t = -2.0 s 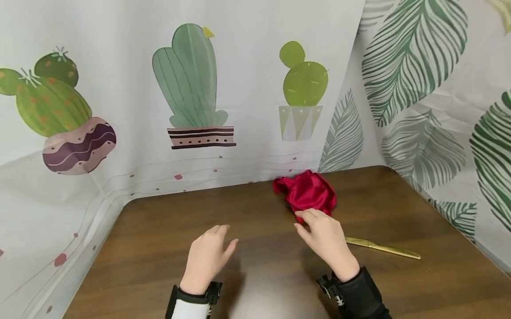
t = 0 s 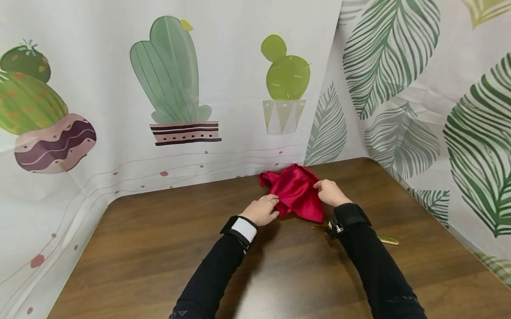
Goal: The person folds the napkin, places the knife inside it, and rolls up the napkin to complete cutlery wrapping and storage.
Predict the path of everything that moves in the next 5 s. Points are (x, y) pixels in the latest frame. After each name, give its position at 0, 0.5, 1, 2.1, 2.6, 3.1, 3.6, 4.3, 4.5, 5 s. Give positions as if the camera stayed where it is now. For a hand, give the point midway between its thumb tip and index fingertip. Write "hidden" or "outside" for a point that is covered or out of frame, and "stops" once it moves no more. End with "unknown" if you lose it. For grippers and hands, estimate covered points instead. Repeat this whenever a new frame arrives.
red satin napkin: (296, 191) (285, 189) (267, 204) (284, 203) (280, 209) (244, 216) (221, 230) (248, 244) (250, 246) (252, 251)
left hand: (275, 206) (246, 184) (217, 169) (224, 223) (190, 219) (112, 193) (67, 173) (177, 186) (186, 196) (204, 232)
right hand: (313, 189) (309, 171) (298, 153) (295, 113) (330, 111) (349, 141) (360, 162) (315, 178) (311, 187) (306, 207)

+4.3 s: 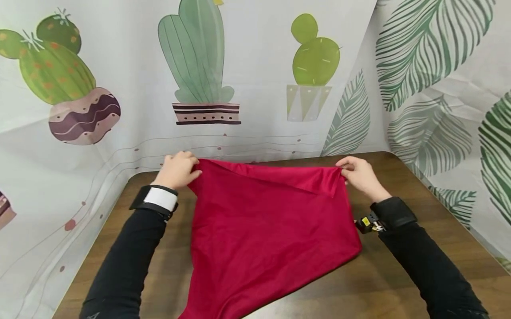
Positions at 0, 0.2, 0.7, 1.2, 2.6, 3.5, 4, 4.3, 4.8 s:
left hand: (196, 168) (205, 178) (220, 214) (220, 219) (220, 209) (183, 264) (204, 252) (207, 260) (174, 255)
right hand: (336, 169) (329, 178) (322, 198) (321, 193) (306, 214) (342, 227) (332, 227) (328, 227) (335, 226)

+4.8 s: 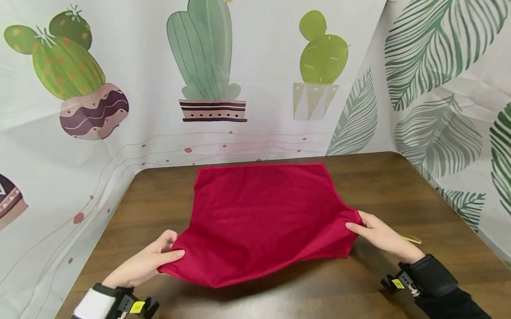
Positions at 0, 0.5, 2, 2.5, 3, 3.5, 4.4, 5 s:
red satin napkin: (265, 220) (273, 226) (273, 230) (271, 224) (282, 214) (285, 211) (291, 219) (303, 222)
left hand: (180, 250) (188, 281) (188, 284) (218, 246) (234, 240) (217, 232) (191, 230) (176, 244)
right hand: (340, 225) (351, 239) (350, 251) (282, 230) (233, 240) (236, 234) (325, 235) (339, 163)

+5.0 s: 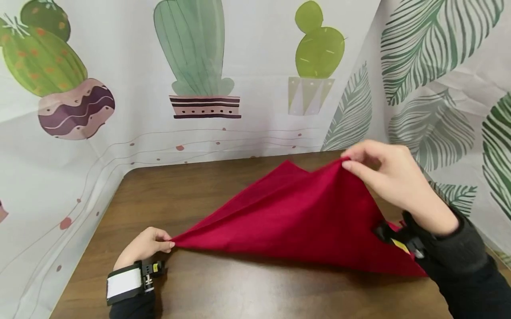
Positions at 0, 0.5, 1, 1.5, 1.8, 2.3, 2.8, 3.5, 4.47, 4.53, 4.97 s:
red satin napkin: (302, 222) (286, 218) (280, 222) (277, 221) (276, 220) (275, 221) (275, 218) (279, 217) (279, 218) (277, 219) (260, 218)
left hand: (170, 246) (161, 250) (157, 252) (156, 253) (155, 254) (155, 253) (156, 252) (158, 252) (155, 256) (152, 256) (135, 266)
right hand: (340, 163) (295, 152) (285, 171) (280, 171) (278, 171) (278, 170) (290, 170) (362, 215) (405, 245) (403, 243) (381, 227)

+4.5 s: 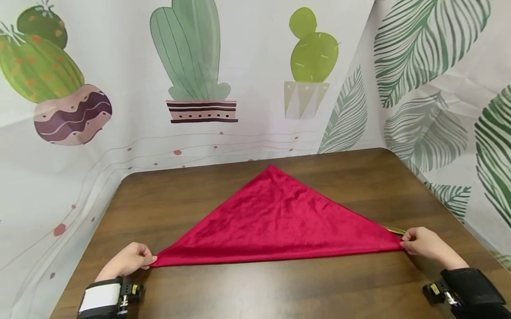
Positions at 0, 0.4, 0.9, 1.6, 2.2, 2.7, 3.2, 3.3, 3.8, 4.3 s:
red satin napkin: (274, 222) (257, 221) stops
left hand: (149, 261) (132, 271) (149, 260) (253, 255) (205, 261) (144, 276) (170, 264) (194, 257) (260, 254) (262, 263)
right hand: (399, 244) (378, 229) unknown

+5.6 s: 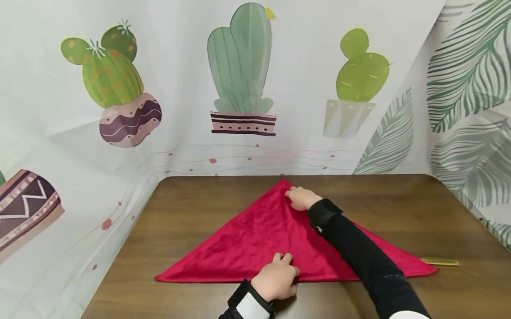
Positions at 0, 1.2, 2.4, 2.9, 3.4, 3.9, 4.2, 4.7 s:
gold table knife: (438, 261) (438, 261) hidden (432, 251) (373, 231) (300, 256) (294, 265) (294, 265)
left hand: (292, 285) (210, 275) (162, 274) stops
right hand: (286, 201) (375, 264) (424, 261) (447, 264) (383, 241) (312, 261) (306, 268) (304, 270)

